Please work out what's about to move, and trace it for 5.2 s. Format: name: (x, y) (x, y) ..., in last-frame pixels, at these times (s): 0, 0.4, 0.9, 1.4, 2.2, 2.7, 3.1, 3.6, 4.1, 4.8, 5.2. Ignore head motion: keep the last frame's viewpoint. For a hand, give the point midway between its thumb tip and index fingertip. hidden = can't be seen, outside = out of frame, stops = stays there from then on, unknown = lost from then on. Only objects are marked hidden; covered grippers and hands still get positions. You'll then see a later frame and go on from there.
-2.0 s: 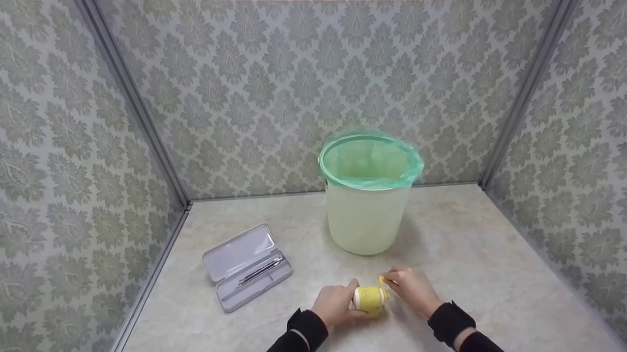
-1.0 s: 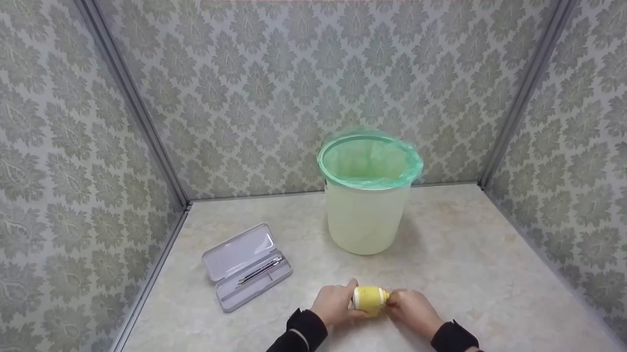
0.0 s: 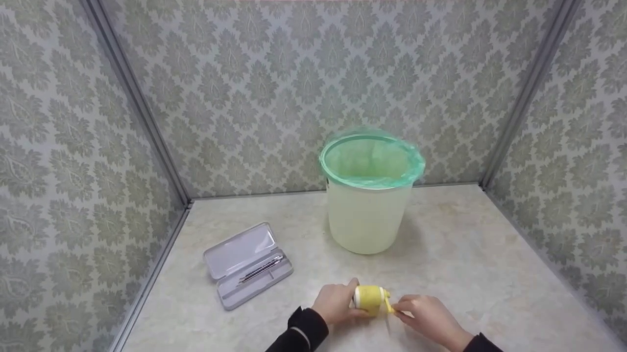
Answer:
right hand: (387, 310) (387, 295) (383, 283) (378, 274) (384, 293) (382, 311) (384, 316) (388, 305) (386, 288) (380, 275) (378, 274)

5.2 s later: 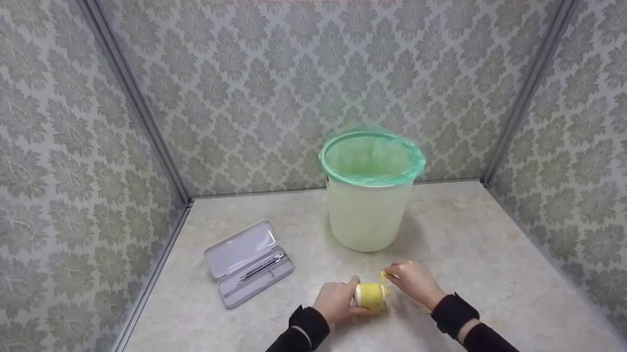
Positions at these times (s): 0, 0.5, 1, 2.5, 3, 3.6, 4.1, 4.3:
yellow hand-crank pencil sharpener: (370, 296) (370, 296) (370, 296) (369, 295) (369, 295) (380, 294) stops
right hand: (379, 272) (379, 285) (383, 302) (359, 294) (359, 297) (370, 294) stops

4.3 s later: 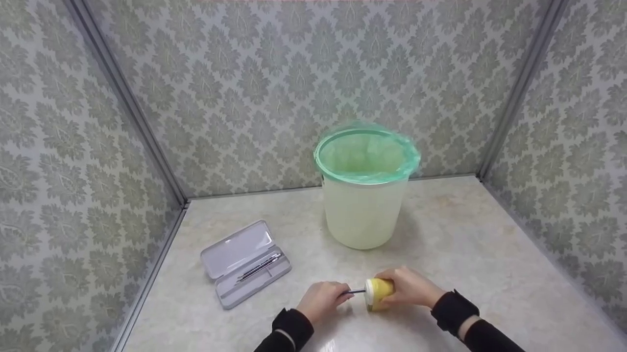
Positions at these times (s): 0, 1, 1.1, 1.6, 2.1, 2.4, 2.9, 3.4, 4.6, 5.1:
dark blue pencil: (353, 291) (352, 292) (352, 292) (352, 292) (351, 292) (351, 293) (351, 293) (350, 292) (348, 293) (338, 292)
left hand: (345, 293) (345, 294) (345, 295) (344, 296) (343, 297) (343, 298) (342, 298) (340, 297) (339, 298) (330, 297)

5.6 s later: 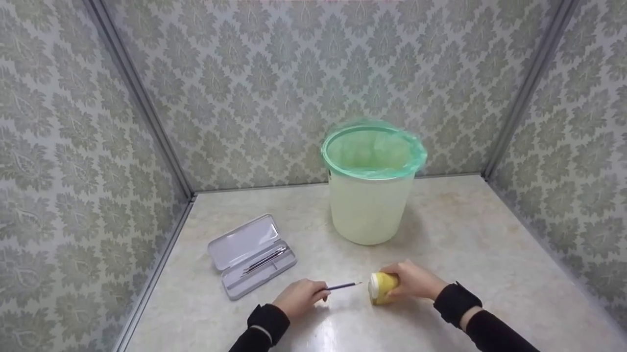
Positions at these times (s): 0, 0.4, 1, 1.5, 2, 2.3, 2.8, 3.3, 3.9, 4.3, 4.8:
dark blue pencil: (332, 288) (329, 286) (334, 277) (341, 271) (347, 265) (348, 264) (351, 263) (355, 264) (353, 264) (359, 266) (351, 273)
left hand: (323, 294) (321, 292) (329, 285) (339, 280) (346, 276) (348, 275) (351, 274) (354, 275) (357, 275) (345, 271) (340, 271)
right hand: (376, 286) (377, 284) (377, 285) (377, 285) (376, 282) (374, 280) (369, 255) (352, 251) (347, 253) (346, 262) (344, 273)

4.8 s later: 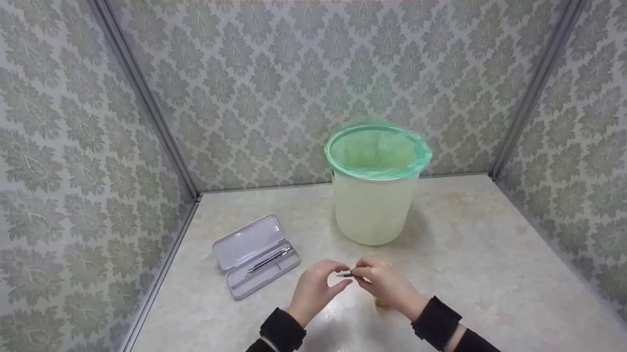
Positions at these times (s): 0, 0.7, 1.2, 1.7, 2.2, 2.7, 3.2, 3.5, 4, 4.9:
dark blue pencil: (355, 274) (355, 273) (353, 272) (346, 273) (323, 272) (295, 258) (269, 260) (269, 261) (266, 262) (264, 262)
left hand: (343, 272) (339, 273) (327, 274) (323, 278) (300, 278) (252, 279) (230, 281) (233, 279) (238, 278) unknown
right hand: (347, 274) (350, 271) (358, 270) (354, 271) (330, 266) (302, 254) (281, 252) (279, 251) stops

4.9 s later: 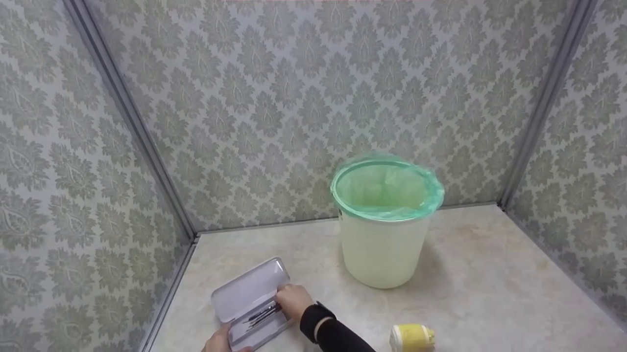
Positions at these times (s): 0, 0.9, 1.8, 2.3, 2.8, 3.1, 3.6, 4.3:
right hand: (278, 298) (279, 299) (277, 300) (290, 310) (342, 317) (382, 320) (407, 332) (406, 334)

